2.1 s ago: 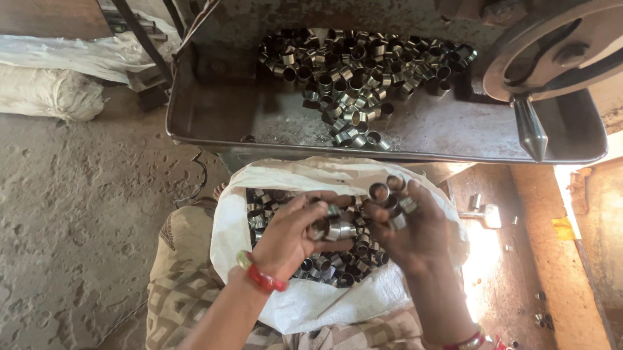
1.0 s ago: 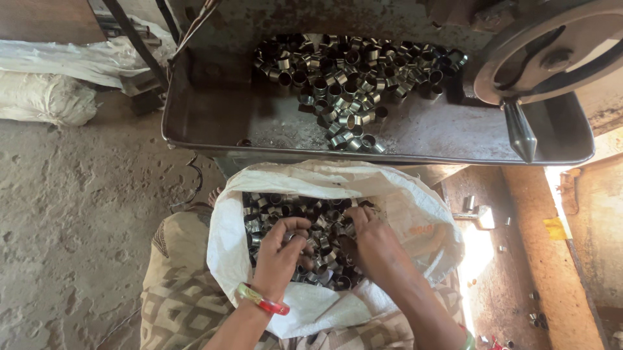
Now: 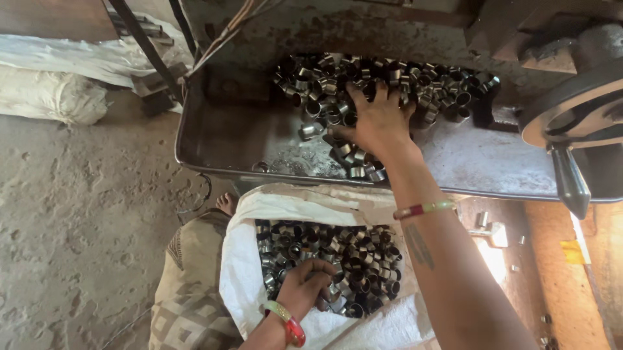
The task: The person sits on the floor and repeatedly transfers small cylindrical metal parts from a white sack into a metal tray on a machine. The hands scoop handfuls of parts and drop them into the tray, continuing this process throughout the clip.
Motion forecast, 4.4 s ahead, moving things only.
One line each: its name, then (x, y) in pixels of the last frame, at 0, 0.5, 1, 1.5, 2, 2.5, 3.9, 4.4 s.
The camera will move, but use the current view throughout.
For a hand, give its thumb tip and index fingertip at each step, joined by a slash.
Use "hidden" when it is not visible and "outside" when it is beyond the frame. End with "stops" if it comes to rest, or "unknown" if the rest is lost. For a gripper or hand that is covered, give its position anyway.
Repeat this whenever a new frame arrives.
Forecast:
handful of steel rings: (378, 109) (407, 123) (397, 250) (385, 280) (398, 280) (391, 270) hidden hidden
handful of steel rings: hidden hidden (321, 143) (321, 143) (321, 143) (321, 143) (320, 128) (363, 236)
left hand: (327, 277)/(334, 274) (325, 263)/(336, 261) (348, 252)/(372, 255) (357, 278)/(366, 267) (357, 291)/(351, 262) (342, 266)/(344, 256) (332, 110)/(325, 106) (351, 236)/(361, 209)
right hand: (333, 129)/(353, 83) (411, 99)/(412, 91) (416, 232)/(396, 213) (413, 248)/(395, 234) (415, 269)/(390, 245) (416, 264)/(381, 241) (403, 143)/(419, 129) (418, 137)/(434, 127)

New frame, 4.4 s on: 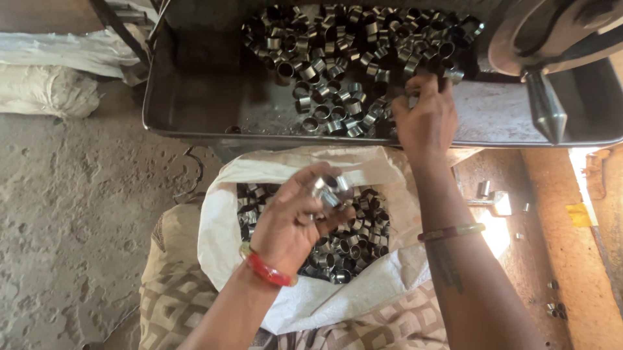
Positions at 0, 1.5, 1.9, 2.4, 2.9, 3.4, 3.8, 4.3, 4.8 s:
handful of steel rings: (329, 192) (335, 259) (314, 250) hidden hidden hidden hidden hidden hidden
handful of steel rings: hidden (308, 116) (308, 116) (310, 106) (318, 99) (316, 109) (338, 207) hidden hidden
handful of steel rings: hidden (372, 119) (372, 119) (384, 111) (397, 104) (425, 129) (412, 167) (394, 197) (385, 218)
left hand: (319, 195)/(332, 168) (305, 229)/(331, 233) (299, 227)/(322, 221) (334, 133)/(323, 92) (326, 115)/(334, 92) (300, 99)/(316, 90) (329, 201)/(340, 190) (327, 227)/(339, 209) (314, 212)/(325, 199)
right hand: (399, 98)/(415, 85) (381, 207)/(331, 208) (408, 159)/(388, 150) (354, 131)/(378, 94) (378, 107)/(390, 92) (435, 105)/(412, 96) (431, 133)/(400, 130) (418, 167)/(386, 163) (412, 179)/(378, 176)

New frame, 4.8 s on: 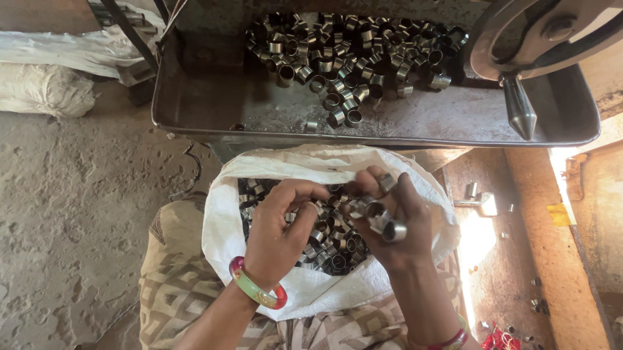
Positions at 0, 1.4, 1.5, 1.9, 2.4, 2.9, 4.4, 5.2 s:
handful of steel rings: (378, 212) (367, 228) (368, 230) (371, 244) (505, 265) (368, 271) (372, 250) hidden
handful of steel rings: (341, 107) (315, 118) (303, 164) (309, 216) hidden hidden hidden hidden
handful of steel rings: hidden hidden hidden hidden hidden hidden (308, 223) (316, 249)
left hand: (312, 205)/(323, 193) (301, 110)/(314, 90) (288, 142)/(308, 130) (302, 222)/(315, 191) (302, 236)/(313, 189) (376, 170)/(369, 127) (303, 214)/(316, 204) (296, 234)/(322, 221)
right hand: (403, 176)/(371, 173) (369, 216)/(358, 201) (369, 225)/(358, 204) (379, 250)/(362, 220) (507, 264)/(495, 239) (381, 258)/(370, 252) (379, 238)/(360, 227) (347, 127)/(360, 98)

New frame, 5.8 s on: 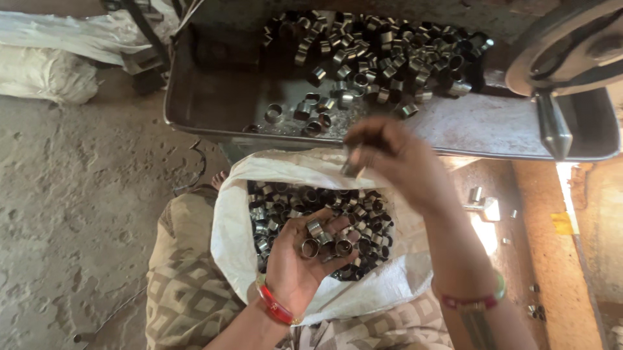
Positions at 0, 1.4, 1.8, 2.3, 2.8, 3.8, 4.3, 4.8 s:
handful of steel rings: (311, 115) (327, 102) (328, 170) (315, 219) (304, 221) hidden hidden hidden
handful of steel rings: hidden hidden hidden (421, 100) (426, 93) (352, 192) (379, 234) (378, 224)
left hand: (302, 219)/(328, 214) (330, 109)/(334, 92) (310, 147)/(325, 152) (324, 226)/(324, 210) (314, 229)/(308, 205) (319, 191)/(339, 193) (353, 226)/(374, 229) (366, 240)/(369, 234)
right hand: (357, 156)/(353, 140) (411, 122)/(439, 97) (429, 116)/(439, 97) (424, 119)/(437, 96) (409, 99)/(431, 73) (367, 191)/(362, 176) (397, 213)/(387, 210) (401, 223)/(391, 217)

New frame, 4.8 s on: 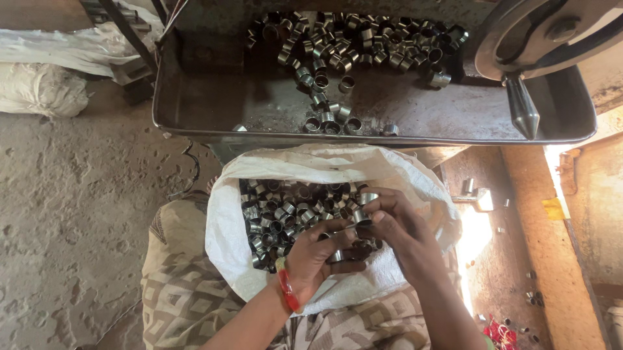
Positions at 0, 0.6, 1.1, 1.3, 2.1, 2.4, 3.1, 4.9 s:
handful of steel rings: (360, 216) (385, 240) (360, 239) (355, 238) (360, 238) (363, 239) (350, 245) hidden
handful of steel rings: (324, 121) (324, 121) (333, 111) (327, 97) (309, 221) (312, 225) hidden hidden
left hand: (348, 233)/(352, 227) (334, 155)/(327, 138) (349, 128)/(347, 109) (341, 101)/(340, 84) (285, 198)/(312, 193) (304, 215)/(316, 196) (300, 232)/(294, 205) (321, 229)/(327, 224)
right hand: (382, 214)/(372, 209) (395, 219)/(380, 222) (369, 229)/(355, 219) (370, 229)/(355, 221) (375, 223)/(362, 219) (377, 224)/(364, 218) (367, 237)/(355, 225) outside

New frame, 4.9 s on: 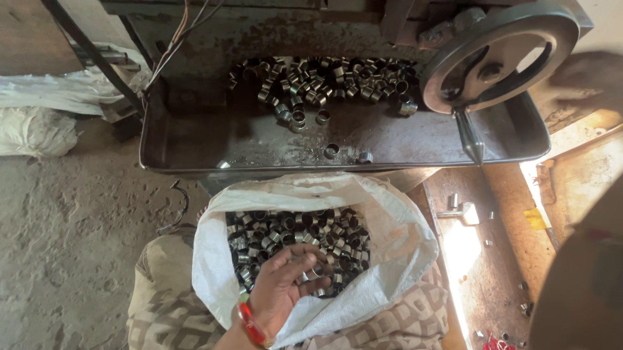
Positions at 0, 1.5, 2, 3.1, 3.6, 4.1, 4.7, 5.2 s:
single steel ring: hidden hidden hidden (335, 153) (365, 178) (370, 196) (403, 151) (415, 140)
left hand: (310, 256)/(316, 250) (287, 137)/(281, 127) (287, 135)/(279, 138) (283, 133)/(276, 140) (284, 134)/(276, 140) (285, 134)/(278, 140) (285, 132)/(278, 138) (345, 81)/(325, 57)
right hand: (600, 83)/(608, 82) (318, 152)/(314, 147) (306, 85)/(296, 70) (336, 160)/(322, 136) (377, 182)/(350, 172) (370, 200)/(366, 164) (390, 155)/(403, 139) (408, 134)/(416, 135)

